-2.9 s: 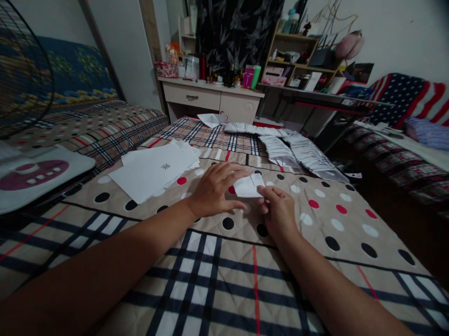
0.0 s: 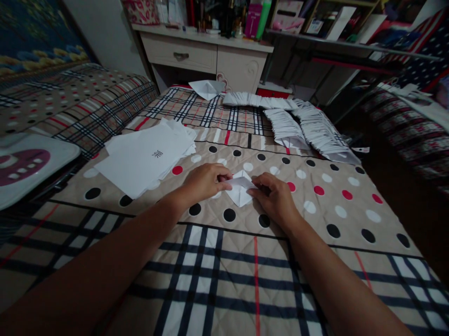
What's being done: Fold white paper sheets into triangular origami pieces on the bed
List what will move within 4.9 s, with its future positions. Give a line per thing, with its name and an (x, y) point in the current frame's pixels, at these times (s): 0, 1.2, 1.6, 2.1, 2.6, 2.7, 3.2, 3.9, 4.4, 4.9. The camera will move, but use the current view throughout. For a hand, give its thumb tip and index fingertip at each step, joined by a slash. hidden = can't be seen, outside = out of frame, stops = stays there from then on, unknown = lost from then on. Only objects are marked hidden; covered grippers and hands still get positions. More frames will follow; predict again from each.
small folded white origami paper: (240, 189) (238, 188) (238, 188) (243, 182) (246, 176) (243, 174) (241, 173) (243, 175) (244, 174) (252, 173)
left hand: (230, 188)/(230, 182) (221, 186)/(232, 192) (225, 190)/(231, 193) (235, 190)/(232, 175) (248, 182)/(239, 173) (246, 179)/(237, 172) (243, 180)/(238, 160) (246, 185)/(244, 175) (247, 184)/(244, 162) (246, 177)/(239, 168)
right hand: (251, 190)/(253, 190) (252, 200)/(244, 203) (242, 194)/(251, 188) (245, 191)/(255, 190) (251, 183)/(260, 182) (255, 182)/(264, 173) (255, 181)/(256, 177) (260, 179)/(261, 178) (267, 180)/(270, 171) (260, 178)/(263, 184)

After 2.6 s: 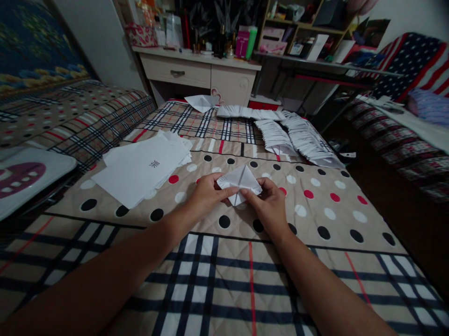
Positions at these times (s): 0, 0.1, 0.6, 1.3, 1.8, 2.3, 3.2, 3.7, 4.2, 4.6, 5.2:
small folded white origami paper: (239, 183) (236, 181) (234, 180) (236, 182) (237, 181) (244, 180) (249, 182) (244, 181) (244, 182) (243, 182) (251, 190)
left hand: (240, 188)/(233, 180) (239, 186)/(231, 179) (236, 186)/(232, 168) (239, 191)/(238, 181) (240, 190)/(236, 170) (238, 184)/(232, 175) (228, 183)/(232, 180) (227, 182)/(228, 175) (235, 179)/(233, 192) (242, 190)/(236, 188) (239, 196)/(233, 200)
right hand: (243, 189)/(252, 188) (247, 188)/(255, 180) (247, 187)/(249, 184) (252, 185)/(253, 184) (257, 185)/(260, 177) (251, 184)/(255, 190) (256, 183)/(259, 189) (249, 185)/(253, 190) (248, 186)/(251, 191) (249, 185)/(250, 192) (242, 187)/(247, 186)

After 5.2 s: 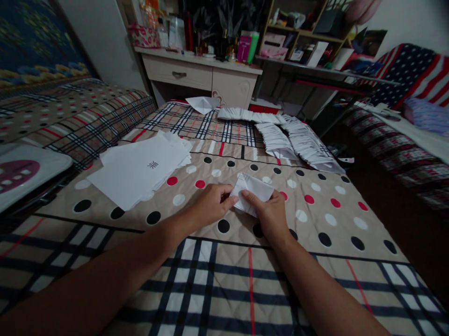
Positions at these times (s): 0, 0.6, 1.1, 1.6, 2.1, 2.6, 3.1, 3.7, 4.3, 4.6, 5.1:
small folded white origami paper: (251, 194) (245, 185) (241, 188) (237, 195) (237, 199) (235, 204) (235, 204) (234, 202) (233, 204) stops
left hand: (239, 199)/(233, 204) (231, 186)/(223, 195) (226, 178)/(228, 187) (231, 194)/(231, 184) (230, 198)/(233, 191) (223, 192)/(230, 198) (222, 192)/(231, 197) (225, 192)/(231, 192) (227, 194)/(231, 200) stops
right hand: (243, 191)/(247, 189) (257, 187)/(258, 168) (248, 188)/(249, 184) (244, 194)/(248, 193) (244, 199)/(244, 195) (250, 202)/(239, 205) (251, 203)/(237, 205) (246, 197)/(236, 196) (248, 205)/(236, 207) (248, 205)/(235, 208) (237, 206)/(239, 206)

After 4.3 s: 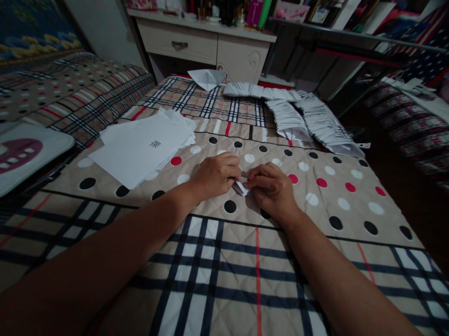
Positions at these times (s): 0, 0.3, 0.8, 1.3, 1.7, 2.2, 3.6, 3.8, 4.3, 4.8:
small folded white origami paper: (241, 186) (241, 187) (242, 187) (244, 183) (252, 166) (251, 168) (248, 179) (248, 174) (248, 164) (248, 167)
left hand: (234, 175)/(238, 182) (235, 176)/(238, 183) (235, 177)/(236, 182) (232, 176)/(242, 165) (244, 157)/(244, 159) (255, 176)/(248, 170) (243, 165)/(234, 178) (252, 184)/(245, 182) (246, 173)/(241, 181) (237, 167)/(231, 180)
right hand: (257, 186)/(244, 188) (257, 187)/(243, 189) (245, 187)/(247, 187) (246, 184)/(252, 182) (257, 167)/(263, 174) (252, 169)/(256, 174) (248, 179)/(253, 186) (251, 176)/(257, 184) (268, 170)/(257, 175) (250, 175)/(255, 194)

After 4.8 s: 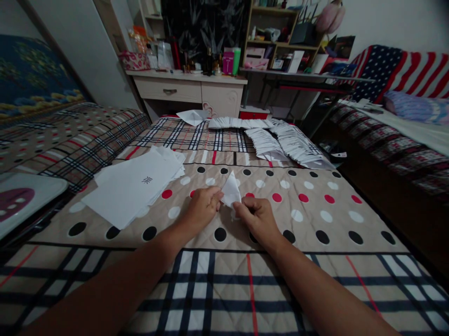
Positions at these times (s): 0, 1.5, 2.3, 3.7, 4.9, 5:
small folded white origami paper: (232, 193) (240, 198) (234, 203) (233, 200) (240, 212) (239, 212)
left hand: (223, 193)/(218, 207) (234, 199)/(232, 190) (229, 192)/(230, 199) (226, 192)/(228, 199) (240, 233)/(244, 216) (239, 231)/(239, 216)
right hand: (234, 201)/(241, 218) (244, 189)/(240, 196) (238, 194)/(240, 209) (238, 203)/(237, 205) (230, 206)/(235, 190) (232, 207)/(235, 191)

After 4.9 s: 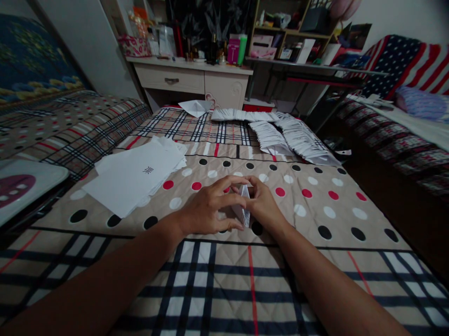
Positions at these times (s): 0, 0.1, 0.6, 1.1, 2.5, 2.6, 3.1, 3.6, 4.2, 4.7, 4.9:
small folded white origami paper: (243, 204) (242, 205) (235, 192) (229, 194) (226, 208) (225, 207) (219, 210) (237, 184) (232, 200) (235, 183) (235, 184)
left hand: (242, 226)/(247, 208) (242, 223)/(242, 209) (241, 198)/(224, 193) (235, 190)/(223, 188) (238, 187)/(224, 203) (236, 183)/(221, 201) (226, 172)/(213, 193) (239, 188)/(229, 203) (237, 189)/(228, 203) (236, 186)/(230, 199) (234, 189)/(228, 199)
right hand: (233, 199)/(238, 183) (234, 200)/(238, 184) (238, 189)/(238, 189) (231, 199)/(236, 188) (225, 203)/(239, 220) (225, 203)/(240, 220) (216, 225)/(230, 241) (240, 187)/(241, 205) (239, 189)/(240, 203) (241, 186)/(238, 195) (242, 186)/(239, 194)

